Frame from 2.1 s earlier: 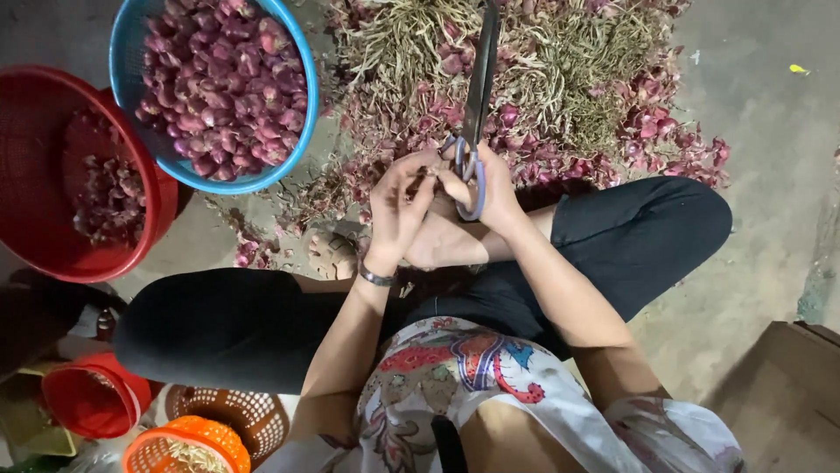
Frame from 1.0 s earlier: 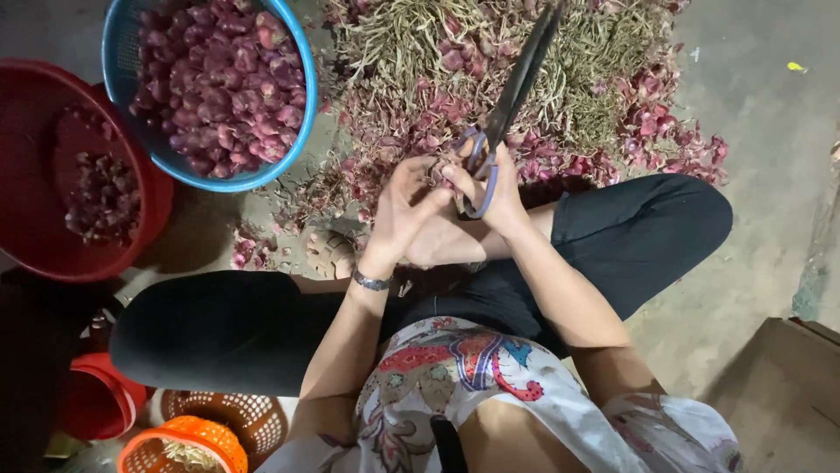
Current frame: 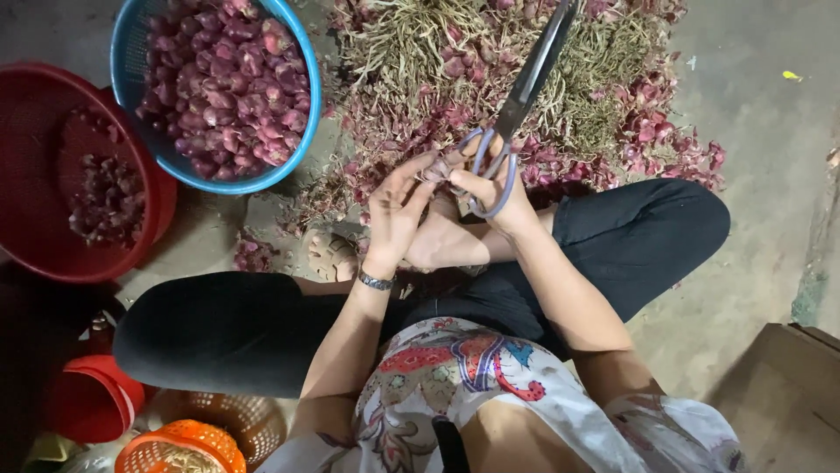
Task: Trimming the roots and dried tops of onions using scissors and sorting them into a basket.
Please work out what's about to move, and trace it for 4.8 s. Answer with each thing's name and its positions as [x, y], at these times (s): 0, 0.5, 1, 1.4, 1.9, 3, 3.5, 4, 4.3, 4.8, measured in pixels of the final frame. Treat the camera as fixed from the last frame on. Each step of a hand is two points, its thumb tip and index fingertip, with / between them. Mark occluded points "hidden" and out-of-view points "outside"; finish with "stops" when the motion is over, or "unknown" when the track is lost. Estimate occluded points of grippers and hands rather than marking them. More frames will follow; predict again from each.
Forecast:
purple-handled scissors: [507, 126] [487, 132] [503, 123] [462, 138] [461, 131] [449, 179] [460, 176] [463, 148] [468, 142] [445, 187]
small purple onion: [437, 171] [403, 158] hidden hidden hidden hidden hidden hidden hidden hidden
small pink-red onion: hidden hidden hidden hidden hidden [373, 162] [414, 167] [438, 189] [426, 174] [381, 152]
left hand: [435, 184]/[433, 159] [403, 173]/[399, 155] [115, 302]/[123, 297] [49, 234]/[10, 210] [376, 113]/[371, 101] [392, 170]/[383, 149] [413, 173]/[414, 152] [442, 197]/[443, 173] [416, 184]/[422, 158] [374, 167]/[372, 143]
right hand: [448, 176]/[465, 153] [485, 170]/[489, 144] [475, 166]/[486, 151] [459, 170]/[470, 157] [453, 148]/[480, 151] [455, 210]/[472, 177] [464, 203]/[481, 188] [441, 184]/[449, 184] [451, 182]/[463, 175] [445, 221]/[463, 176]

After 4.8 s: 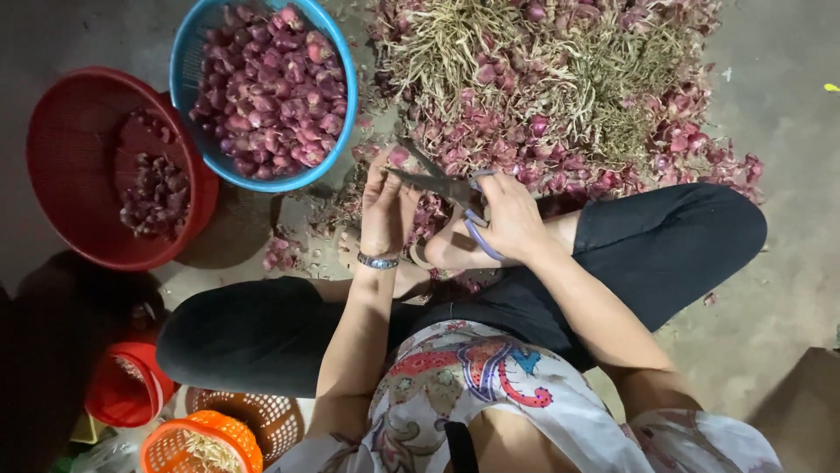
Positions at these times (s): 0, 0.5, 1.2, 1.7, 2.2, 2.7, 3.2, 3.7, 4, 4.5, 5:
purple-handled scissors: [459, 193] [463, 194] [477, 159] [477, 161] [474, 170] [498, 145] [494, 152] [511, 178] [503, 174] [504, 177] [510, 172]
small pink-red onion: [399, 158] [405, 168] [458, 189] [456, 191] [440, 191] [453, 188] [455, 192] [458, 187] [455, 196] [451, 189] [446, 196]
left hand: [391, 172]/[391, 149] [394, 171]/[397, 151] [461, 202]/[465, 175] [461, 204]/[458, 179] [431, 186]/[432, 169] [456, 202]/[452, 171] [445, 203]/[451, 182] [456, 210]/[453, 177] [439, 197]/[448, 176] [444, 202]/[438, 167] [449, 200]/[449, 176]
right hand: [459, 227]/[477, 183] [459, 224]/[481, 209] [462, 199]/[471, 184] [465, 205]/[473, 195] [463, 207]/[477, 188] [458, 187]/[462, 175] [459, 203]/[465, 179] [463, 199]/[476, 176] [452, 212]/[465, 184] [461, 199]/[476, 180] [458, 208]/[475, 184]

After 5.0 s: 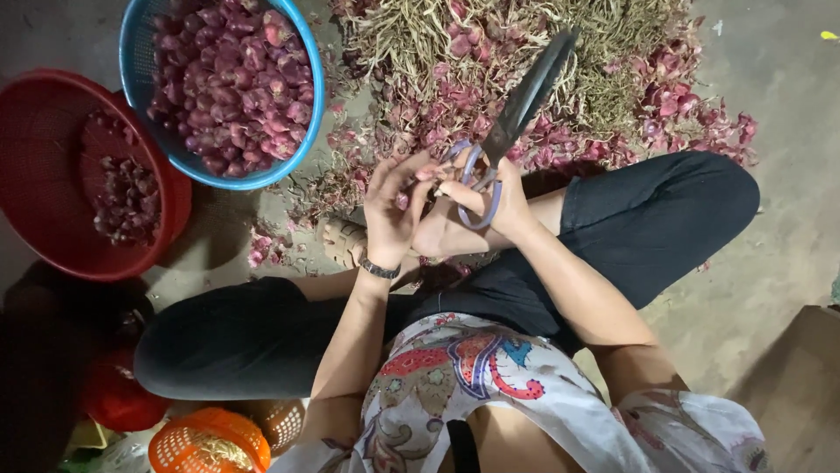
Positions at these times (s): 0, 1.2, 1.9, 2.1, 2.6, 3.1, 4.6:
purple-handled scissors: [495, 146] [487, 128] [502, 131] [490, 125] [454, 176] [455, 189] [488, 104]
small pink-red onion: [428, 176] [426, 170] [436, 174] [431, 172] [359, 153] [390, 163] hidden
left hand: [430, 180]/[428, 155] [437, 182]/[418, 164] [436, 185]/[422, 168] [420, 181]/[421, 155] [377, 163]/[350, 133] [403, 172]/[378, 141] [404, 111]/[396, 88]
right hand: [442, 188]/[458, 161] [441, 178]/[457, 155] [458, 176]/[469, 159] [457, 171]/[468, 155] [456, 214]/[472, 172] [450, 221]/[470, 194] [495, 121]/[507, 117]

